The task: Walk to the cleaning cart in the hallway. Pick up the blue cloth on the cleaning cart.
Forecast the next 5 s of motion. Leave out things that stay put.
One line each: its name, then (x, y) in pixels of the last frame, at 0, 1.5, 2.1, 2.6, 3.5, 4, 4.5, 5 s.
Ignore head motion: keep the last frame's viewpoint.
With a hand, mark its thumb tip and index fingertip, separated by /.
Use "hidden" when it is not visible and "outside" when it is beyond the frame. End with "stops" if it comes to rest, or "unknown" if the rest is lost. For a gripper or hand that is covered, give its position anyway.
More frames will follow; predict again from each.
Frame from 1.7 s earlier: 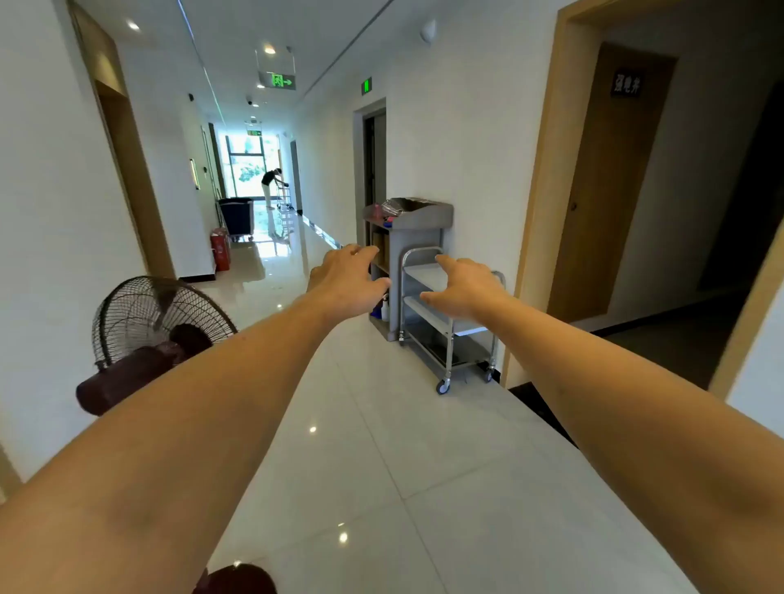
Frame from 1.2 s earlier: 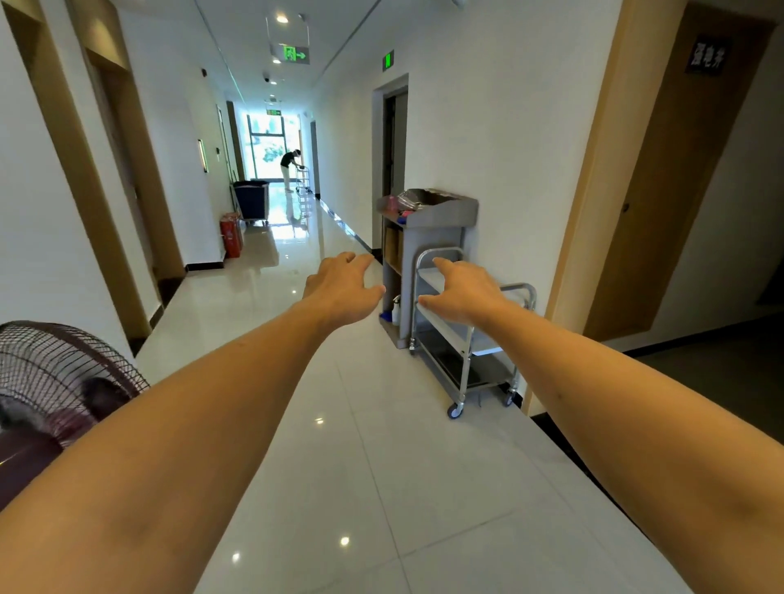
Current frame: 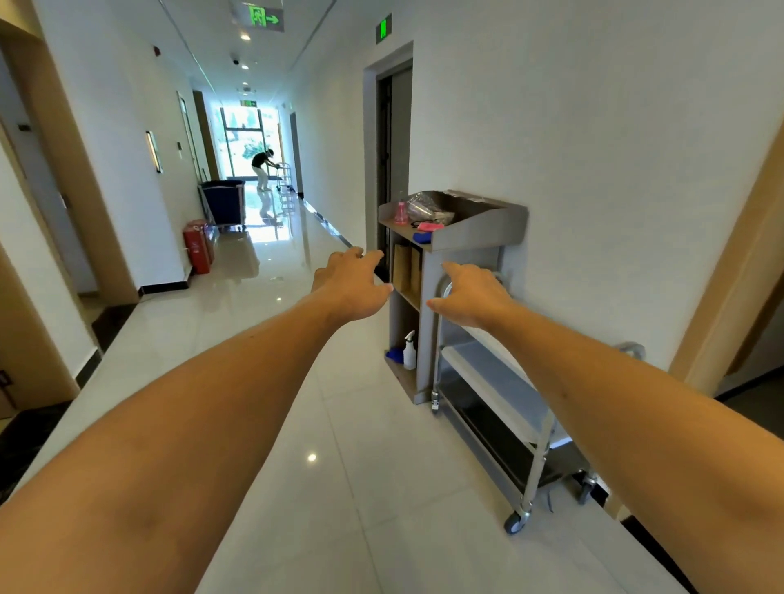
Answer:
blue cleaning cloth: (423, 238) (423, 238) (423, 238) (423, 238) (426, 236) (435, 203) (466, 207) (506, 238)
left hand: (389, 283)/(376, 250) (378, 211)/(378, 201) (403, 213)/(402, 204) (407, 223)/(410, 217) (411, 224)/(413, 220) (424, 205)/(430, 197) (452, 205)/(460, 198) (487, 231)/(496, 224)
right hand: (428, 300)/(445, 268) (391, 220)/(401, 214) (413, 219)/(419, 219) (415, 231)/(427, 230) (416, 234)/(424, 236) (429, 204)/(437, 203) (459, 206)/(468, 207) (496, 235)/(507, 237)

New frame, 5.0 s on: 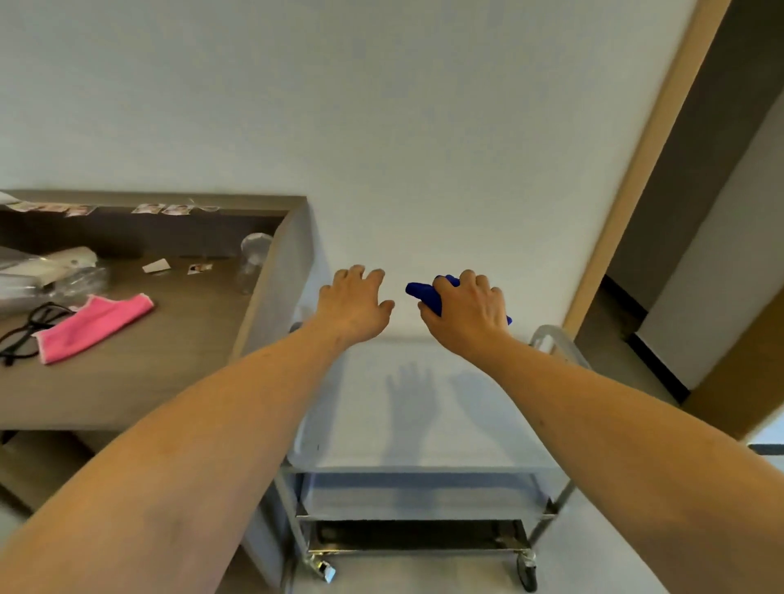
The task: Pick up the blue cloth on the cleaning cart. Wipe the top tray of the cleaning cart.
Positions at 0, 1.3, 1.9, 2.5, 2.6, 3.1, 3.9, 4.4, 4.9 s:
blue cleaning cloth: (441, 295) (344, 429) (344, 406) (347, 360) (345, 355) (344, 355) (399, 426) (405, 381) (401, 356)
left hand: (390, 299)/(378, 269) (309, 411)/(301, 396) (319, 414)/(304, 408) (337, 403)/(318, 394) (337, 404)/(319, 395) (338, 404)/(320, 394) (339, 401)/(323, 391) (372, 379)/(366, 368) (376, 382)/(364, 374)
right hand: (425, 300)/(443, 293) (329, 461)/(321, 439) (332, 431)/(325, 415) (333, 374)/(332, 363) (331, 369)/(330, 359) (329, 369)/(329, 359) (377, 442)/(383, 423) (384, 390)/(390, 377) (380, 363)/(388, 352)

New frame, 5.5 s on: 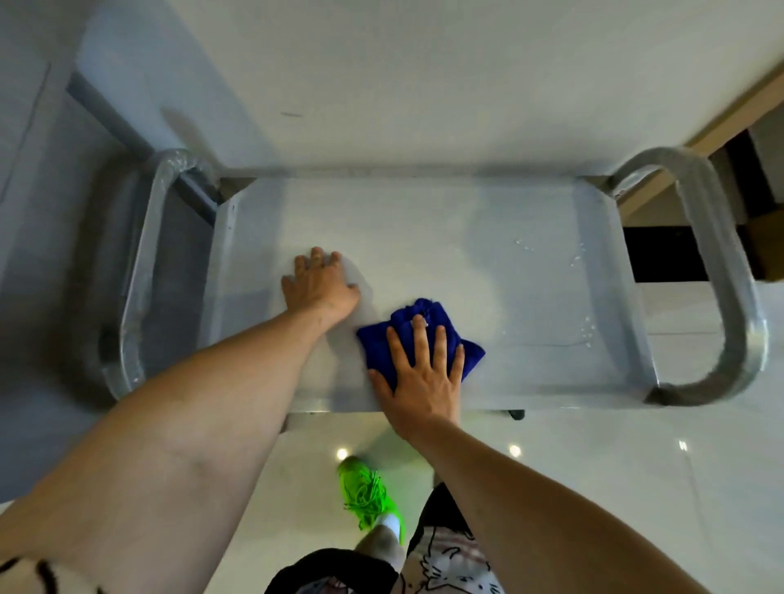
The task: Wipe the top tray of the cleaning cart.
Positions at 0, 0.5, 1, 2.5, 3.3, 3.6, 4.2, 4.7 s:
blue cleaning cloth: (418, 342) (463, 341) (470, 228) (540, 346) (554, 214) (580, 292) (607, 349) (595, 235)
left hand: (351, 281)/(333, 255) (427, 286)/(410, 249) (419, 247)/(403, 216) (486, 287)/(482, 248) (504, 256)/(472, 227) (509, 256)/(475, 225) (557, 279)/(547, 244) (517, 257)/(494, 226)
right hand: (375, 366)/(395, 326) (415, 356)/(437, 318) (429, 243)/(445, 215) (491, 355)/(512, 321) (518, 223)/(531, 200) (539, 299)/(553, 273) (560, 350)/(580, 323) (554, 242)/(574, 216)

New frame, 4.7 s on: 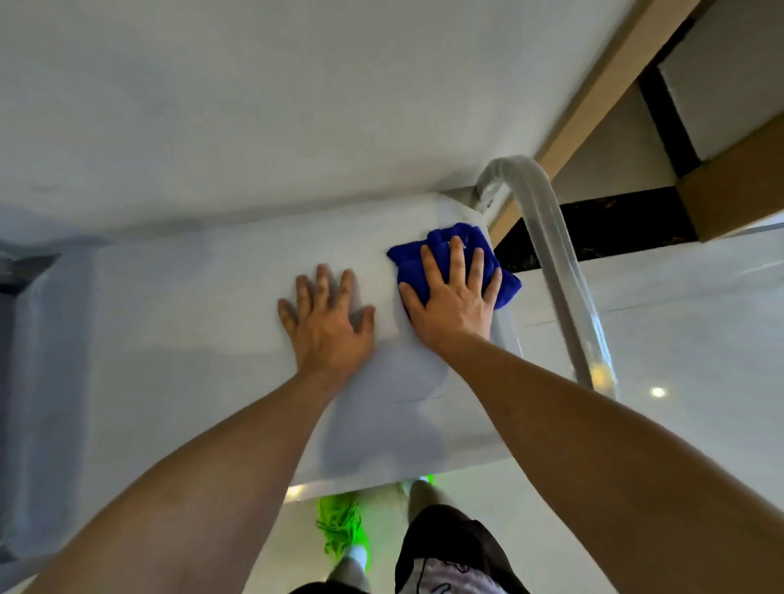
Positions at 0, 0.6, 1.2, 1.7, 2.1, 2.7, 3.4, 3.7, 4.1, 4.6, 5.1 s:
blue cleaning cloth: (453, 266) (346, 258) (82, 335) (179, 344) (401, 306) (410, 352) (99, 470) (180, 469) (413, 440) (479, 465) (427, 533)
left hand: (368, 306)/(343, 270) (245, 332)/(212, 301) (46, 441)/outside (125, 428)/(89, 384) (327, 355)/(306, 307) (306, 370)/(283, 322) (5, 527)/outside (125, 483)/(99, 431) (380, 458)/(352, 399) (429, 542)/(409, 478) (375, 587)/(361, 536)
right hand: (407, 282)/(431, 245) (296, 270)/(327, 236) (22, 377)/(53, 330) (130, 382)/(153, 333) (355, 316)/(382, 281) (358, 355)/(395, 321) (60, 551)/(45, 488) (123, 560)/(127, 485) (363, 502)/(375, 429) (445, 502)/(449, 462) (432, 560)/(428, 529)

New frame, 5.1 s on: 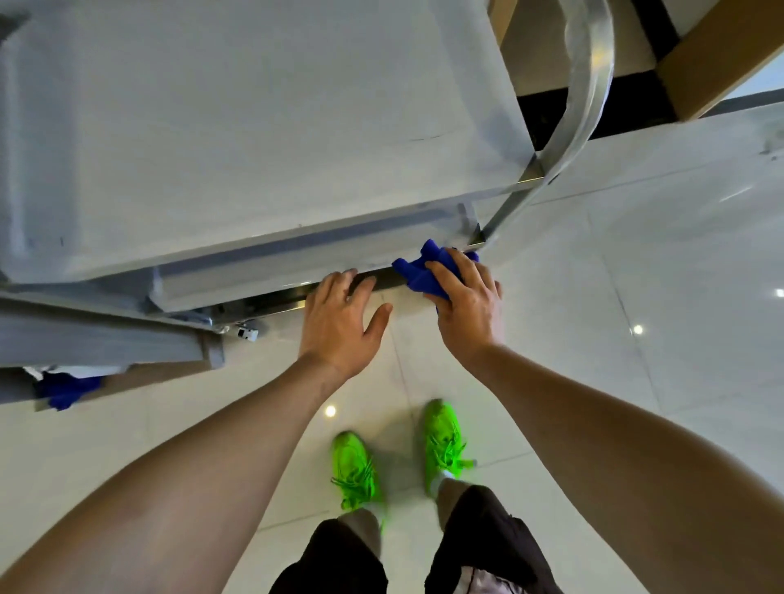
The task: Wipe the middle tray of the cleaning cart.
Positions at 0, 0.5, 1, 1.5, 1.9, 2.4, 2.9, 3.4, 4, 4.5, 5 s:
blue cleaning cloth: (432, 268) (420, 232) (418, 231) (410, 198) (410, 161) (405, 123) (421, 176) (405, 226) (367, 203) (360, 150) (349, 127)
left hand: (385, 303)/(368, 278) (377, 267)/(371, 243) (382, 248)/(372, 232) (382, 237)/(373, 230) (380, 221)/(371, 216) (378, 219)/(366, 214) (375, 220)/(367, 224) (369, 218)/(363, 232) (327, 229)/(310, 206) stops
right hand: (439, 293)/(433, 264) (421, 252)/(419, 223) (390, 238)/(396, 214) (379, 205)/(389, 179) (380, 166)/(391, 146) (374, 128)/(386, 106) (390, 181)/(404, 157) (372, 236)/(378, 208) (332, 211)/(345, 182) (326, 157)/(343, 134) (314, 136)/(331, 111)

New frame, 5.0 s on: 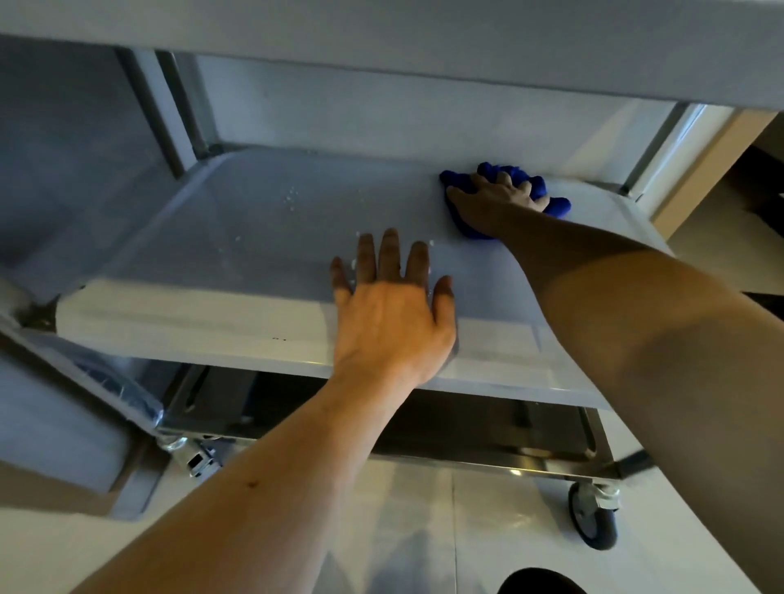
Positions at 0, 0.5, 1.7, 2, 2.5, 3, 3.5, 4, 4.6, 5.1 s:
blue cleaning cloth: (500, 195) (488, 269) (415, 228) (406, 199) (387, 214) (388, 294) (285, 298) (275, 256) (270, 183) (229, 184)
left hand: (448, 279)/(422, 238) (435, 262)/(412, 241) (319, 277)/(293, 231) (316, 273)/(291, 226) (309, 278)/(283, 234) (235, 300)/(217, 267) (155, 294)/(151, 273) (167, 284)/(162, 247) (173, 261)/(173, 249) (136, 235)/(130, 208)
right hand: (450, 189)/(478, 177) (426, 278)/(440, 240) (358, 223)/(386, 205) (354, 194)/(383, 182) (333, 211)/(358, 195) (317, 297)/(345, 261) (195, 302)/(241, 266) (196, 262)/(235, 230) (211, 188)/(244, 169) (185, 200)/(188, 177)

